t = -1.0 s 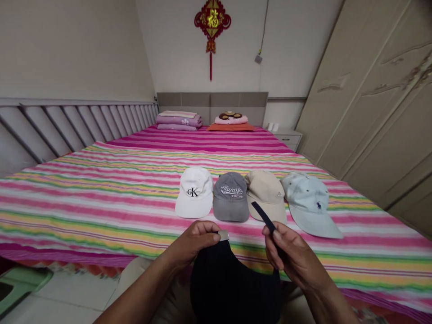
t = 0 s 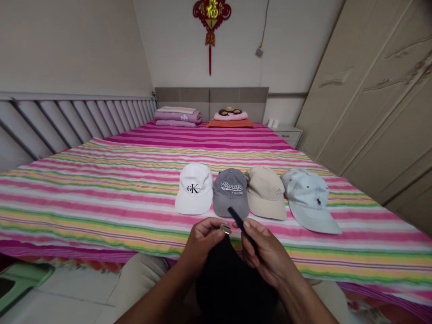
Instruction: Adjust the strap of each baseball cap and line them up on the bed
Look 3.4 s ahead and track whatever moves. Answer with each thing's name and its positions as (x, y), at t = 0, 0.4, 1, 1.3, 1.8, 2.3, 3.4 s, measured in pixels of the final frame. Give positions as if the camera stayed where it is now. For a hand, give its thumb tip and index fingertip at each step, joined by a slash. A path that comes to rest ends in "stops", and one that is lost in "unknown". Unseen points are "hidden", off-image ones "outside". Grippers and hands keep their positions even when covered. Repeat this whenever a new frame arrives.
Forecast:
navy baseball cap: (231, 288) (232, 285) (233, 287) (232, 289) (232, 295) (233, 296) (229, 300)
left hand: (227, 231)/(227, 227) (221, 227)/(222, 224) (223, 230)/(223, 224) (224, 234)/(225, 228) (225, 238)/(226, 232) (227, 239)/(228, 235) (226, 246)/(226, 238)
right hand: (243, 219)/(238, 230) (242, 228)/(245, 238) (235, 228)/(241, 241) (234, 233)/(238, 242) (230, 229)/(236, 242) (230, 234)/(234, 243) (227, 242)/(233, 237)

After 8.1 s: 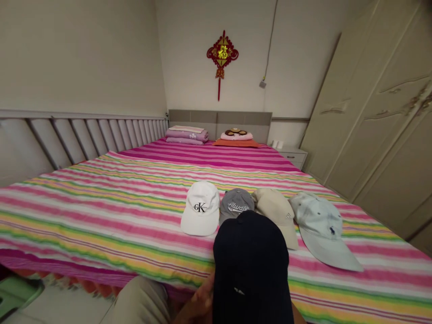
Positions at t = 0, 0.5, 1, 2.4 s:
navy baseball cap: (251, 266) (218, 255) (161, 203) (166, 208)
left hand: (211, 300)/(224, 273) (184, 275)/(190, 244) (145, 218)/(145, 202) (158, 209)/(156, 209)

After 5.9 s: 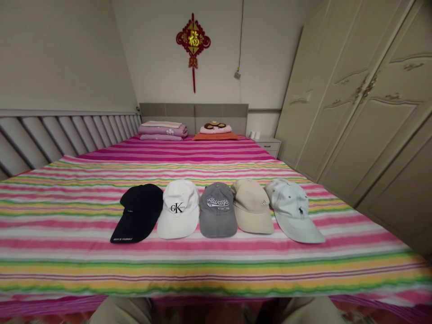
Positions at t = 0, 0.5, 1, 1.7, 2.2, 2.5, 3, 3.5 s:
navy baseball cap: (139, 212) (139, 212) (139, 212) (139, 212) (137, 214) (134, 215) (189, 263) (211, 295)

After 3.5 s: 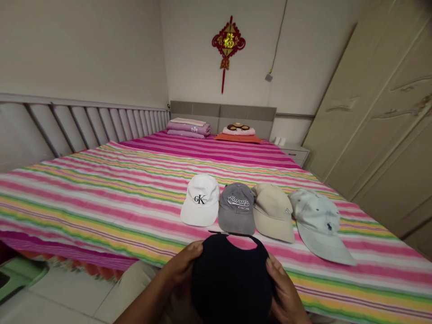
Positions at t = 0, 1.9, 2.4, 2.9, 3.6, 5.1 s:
navy baseball cap: (232, 279) (240, 296) (201, 256) (150, 203) stops
white CK baseball cap: (200, 200) (200, 200) (200, 200) (200, 200) (204, 203) (248, 307)
left hand: (205, 249)/(212, 252) (201, 283)/(212, 274) unknown
right hand: (263, 258)/(257, 247) (277, 238)/(276, 247) (246, 243)/(239, 243) (238, 256)/(234, 261) (242, 259)/(234, 265) (264, 268)/(256, 271)

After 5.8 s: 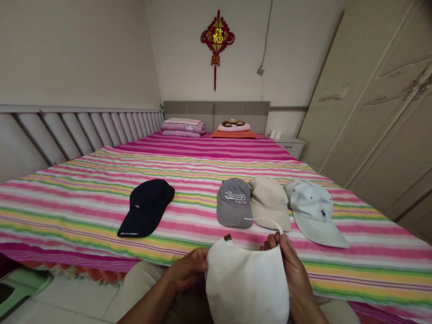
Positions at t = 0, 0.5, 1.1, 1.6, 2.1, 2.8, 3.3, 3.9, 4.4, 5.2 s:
white CK baseball cap: (247, 283) (180, 218) (146, 205) stops
gray 'Always' baseball cap: (234, 202) (234, 202) (234, 202) (227, 206) (228, 260) (240, 291) (236, 298) (231, 292) (228, 297) (232, 296)
left hand: (210, 268)/(219, 263) (161, 208)/(160, 199) (155, 207)/(148, 196) (193, 229)/(203, 229) (209, 223)/(215, 224) (233, 255)/(233, 263) (234, 256)/(227, 264) (225, 249)/(218, 255) (229, 260)/(222, 266) (230, 260)/(227, 264)
right hand: (278, 234)/(278, 238) (256, 239)/(250, 237) (253, 237)/(251, 239) (239, 225)/(244, 226) unknown

